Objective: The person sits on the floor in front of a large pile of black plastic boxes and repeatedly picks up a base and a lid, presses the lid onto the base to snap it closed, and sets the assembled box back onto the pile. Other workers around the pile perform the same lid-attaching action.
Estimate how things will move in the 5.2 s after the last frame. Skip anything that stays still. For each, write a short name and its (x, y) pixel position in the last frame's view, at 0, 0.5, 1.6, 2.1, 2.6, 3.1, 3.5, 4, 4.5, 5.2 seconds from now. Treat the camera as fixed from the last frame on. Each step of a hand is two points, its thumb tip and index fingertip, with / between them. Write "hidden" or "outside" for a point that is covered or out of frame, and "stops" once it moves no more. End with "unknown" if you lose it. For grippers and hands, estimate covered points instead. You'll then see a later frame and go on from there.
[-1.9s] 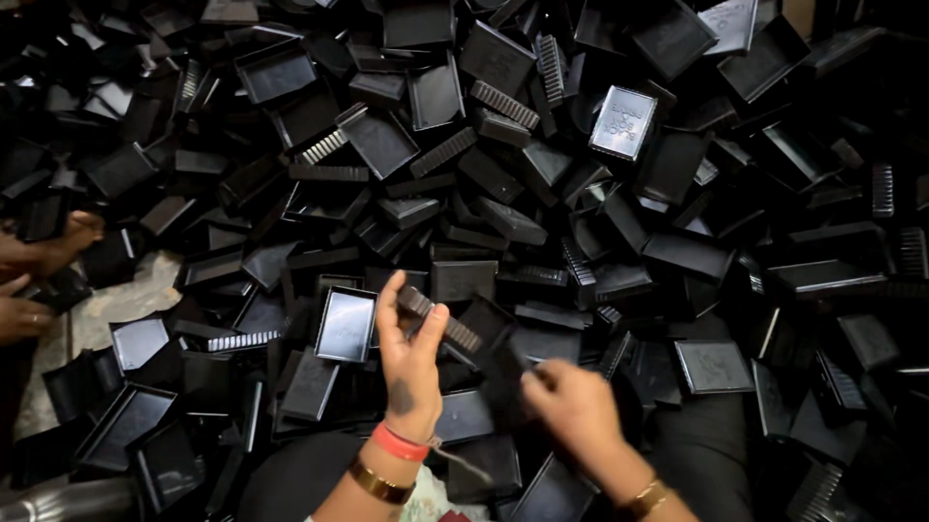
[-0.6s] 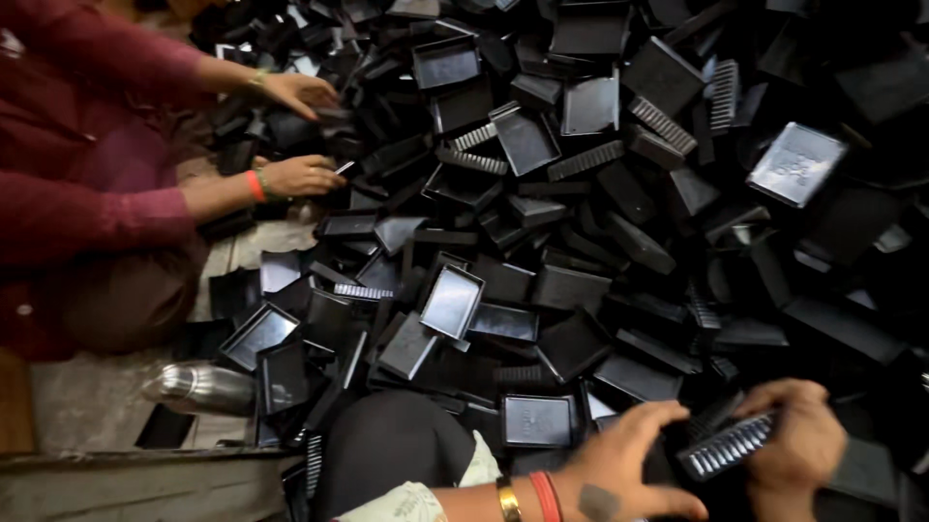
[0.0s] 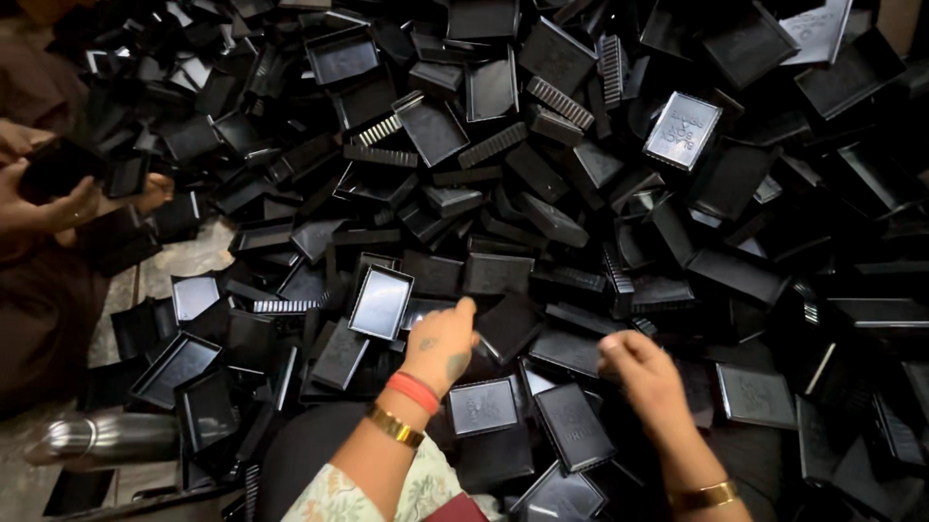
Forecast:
black plastic box: hidden (605, 365) (578, 343) (552, 363) (553, 372) (568, 420) (600, 419) stops
glossy black box lid: (380, 302) (390, 313) (410, 314) (410, 314) (410, 314) (410, 314) (400, 319) (393, 330) hidden hidden
left hand: (477, 335)/(470, 315) (486, 297)/(482, 289) (560, 369)/(546, 309) (534, 337)/(524, 314) (553, 361)/(544, 326) (501, 303)/(502, 304) (456, 321)/(459, 314) (446, 330)/(452, 318) (482, 312)/(468, 288) (524, 403)/(519, 331)
right hand: (607, 341)/(598, 349) (602, 355)/(602, 312) (582, 362)/(586, 321) (524, 413)/(555, 328) (534, 412)/(548, 334) (569, 408)/(563, 405) (585, 357)/(568, 359) (592, 350)/(599, 313) (624, 341)/(638, 333) (581, 390)/(605, 343)

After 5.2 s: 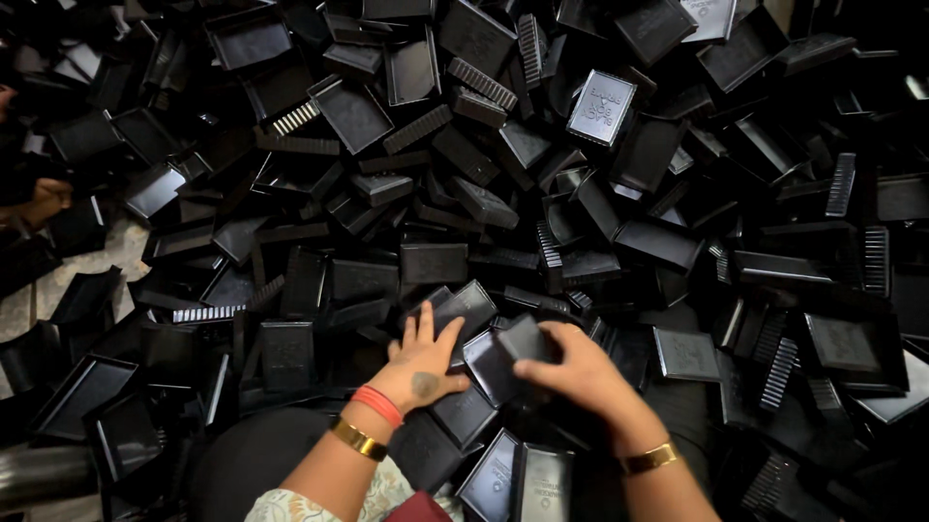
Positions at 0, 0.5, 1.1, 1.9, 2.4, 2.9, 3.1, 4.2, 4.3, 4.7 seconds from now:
black plastic box half: (525, 345) (523, 476) (466, 366) (497, 352) (482, 366) (458, 399) (458, 399) hidden hidden hidden
left hand: (468, 388)/(459, 319) (439, 300)/(417, 279) (484, 336)/(504, 338) (488, 346)/(470, 295) (484, 326)/(463, 305) (440, 342)/(472, 307) (432, 344)/(460, 310) (459, 316)/(472, 292) (465, 318)/(476, 294) (477, 333)/(467, 285)
right hand: (521, 369)/(542, 322) (521, 455)/(495, 445) (512, 325)/(492, 330) (511, 332)/(502, 306) (516, 375)/(498, 364) (542, 330)/(569, 307) (535, 332)/(563, 317) (492, 369)/(508, 326) (509, 353)/(513, 320) (526, 352)/(518, 323)

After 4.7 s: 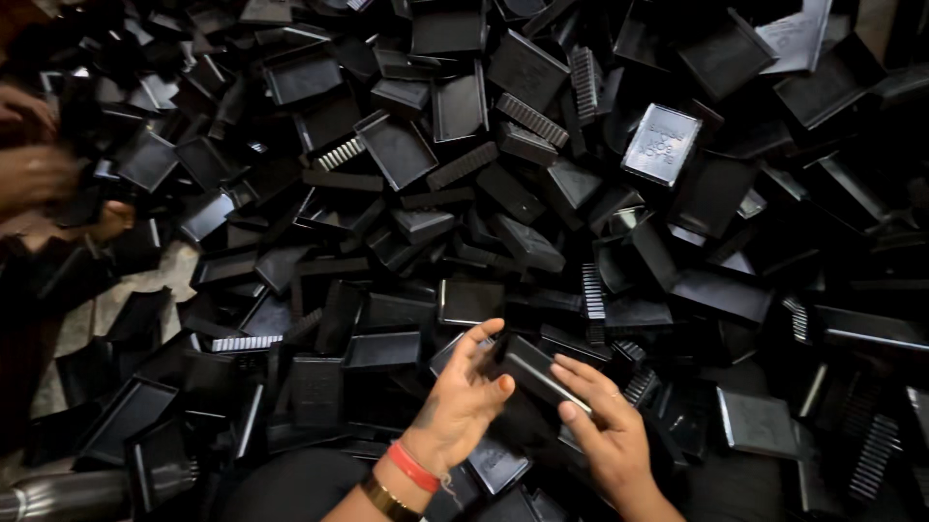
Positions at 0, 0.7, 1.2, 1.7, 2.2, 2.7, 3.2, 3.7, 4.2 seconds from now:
black plastic box: (537, 389) (591, 416) hidden hidden hidden hidden hidden hidden hidden
black plastic box lid: (472, 302) (472, 302) (472, 302) (472, 302) (474, 303) (500, 331) (536, 375) (540, 394) (566, 457)
black plastic box base: hidden hidden hidden hidden (569, 367) (578, 360) (554, 374) (549, 398) hidden
left hand: (512, 383)/(503, 328) (578, 455)/(565, 416) (549, 512)/(560, 497) (510, 421)/(530, 411) (485, 348)/(488, 314) (481, 330)/(475, 299) (522, 378)/(526, 326) (539, 405)/(536, 343) (532, 408)/(541, 392)
right hand: (563, 405)/(556, 372) (654, 371)/(617, 391) (609, 365)/(599, 387) (559, 423)/(537, 389) (548, 395)/(588, 331) (588, 361)/(571, 347) (557, 386)/(545, 353) (549, 404)/(542, 361) (624, 363)/(600, 357)

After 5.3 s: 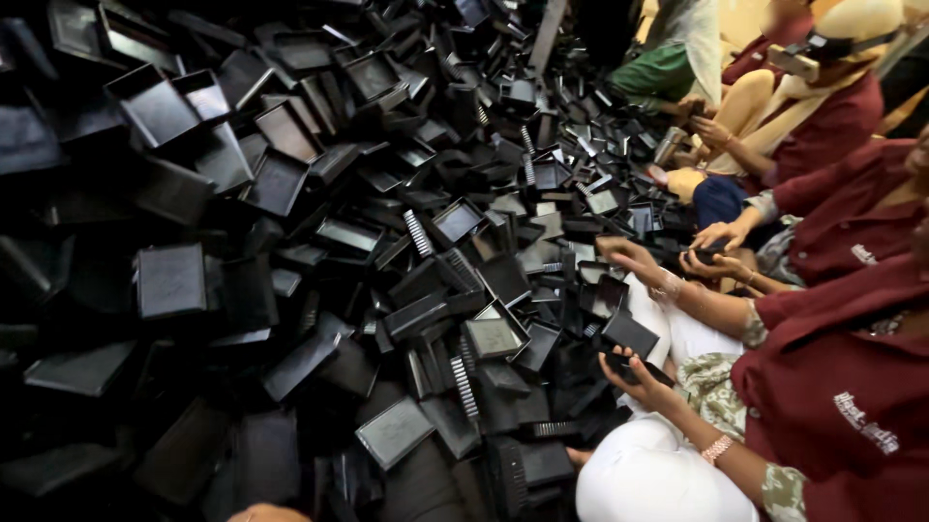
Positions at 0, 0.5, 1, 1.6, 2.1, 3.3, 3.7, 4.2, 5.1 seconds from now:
black ribbed box base: hidden (228, 495) (258, 470) (315, 425) (293, 444) (261, 468) outside hidden hidden
right hand: (596, 368)/(583, 352) (631, 353)/(601, 332) (531, 313)/(500, 310) (328, 409)/(303, 419) (299, 441)/(280, 448) (274, 491)/(265, 451) outside (307, 436)/(309, 439) (278, 511)/(284, 489)

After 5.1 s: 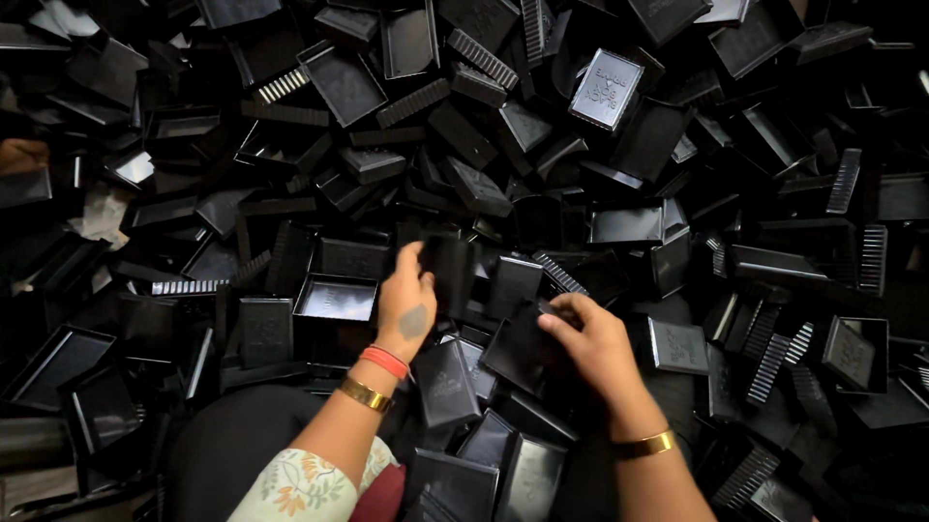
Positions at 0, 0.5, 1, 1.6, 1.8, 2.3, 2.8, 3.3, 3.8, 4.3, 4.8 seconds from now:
black plastic box lid: (447, 276) (486, 295) (503, 309) (496, 317) (491, 311) (546, 363) hidden hidden hidden hidden hidden
black ribbed box base: (523, 348) (518, 294) (542, 301) (510, 318) (504, 315) hidden hidden hidden hidden hidden hidden
black ribbed box base: hidden hidden hidden hidden hidden hidden (553, 303) (508, 329) (515, 314) (469, 396) (466, 480)
black plastic box lid: hidden hidden hidden hidden (436, 281) (436, 281) (437, 284) (482, 294) (494, 308) hidden hidden
glossy black box tray: (337, 299) (337, 299) (337, 299) (337, 299) (337, 299) (337, 299) (330, 297) (352, 312) stops
left hand: (432, 272)/(421, 240) (471, 294)/(457, 272) (494, 322)/(494, 295) (484, 340)/(465, 255) (503, 352)/(494, 271) (514, 369)/(520, 347) (415, 312)/(419, 305) (483, 309)/(476, 266) (495, 323)/(478, 265) (482, 349)/(482, 334) (457, 298)/(437, 264)
right hand: (539, 324)/(545, 313) (530, 315)/(541, 279) (571, 298)/(576, 281) (520, 336)/(508, 300) (514, 338)/(503, 301) (613, 293)/(584, 288) (537, 335)/(576, 274) (508, 326)/(500, 292) (514, 324)/(515, 283) (567, 307)/(538, 313) (542, 313)/(553, 301)

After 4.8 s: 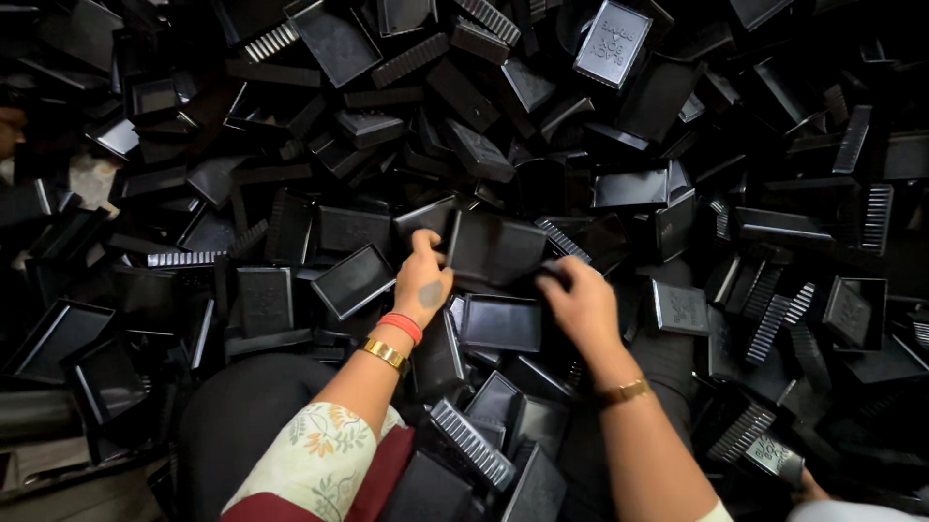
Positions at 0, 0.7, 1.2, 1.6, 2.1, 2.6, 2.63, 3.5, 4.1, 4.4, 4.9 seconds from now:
black plastic box: (486, 249) (506, 259) (505, 281) (499, 267) (595, 310) (582, 321) (580, 326) hidden hidden hidden hidden
black plastic box lid: hidden (428, 225) (428, 225) (428, 225) (428, 225) (428, 225) (428, 225) (437, 225) (496, 226) (464, 206) (421, 198)
black ribbed box base: hidden hidden hidden hidden (507, 248) (507, 248) (507, 248) (510, 250) (539, 232) (598, 219) hidden
left hand: (458, 266)/(437, 233) (470, 266)/(492, 245) (491, 278)/(495, 242) (493, 297)/(474, 218) (568, 378)/(559, 315) (551, 356)/(553, 294) (556, 361)/(559, 300) (437, 250)/(438, 196) (475, 237)/(491, 219) (442, 223)/(455, 204) (430, 233)/(408, 181)
right hand: (543, 280)/(554, 268) (503, 317)/(511, 273) (511, 317)/(527, 275) (531, 313)/(519, 269) (670, 268)/(613, 278) (679, 292)/(603, 288) (678, 298)/(600, 289) (526, 275)/(541, 251) (532, 265)/(548, 234) (564, 259)/(623, 220) (523, 296)/(538, 267)

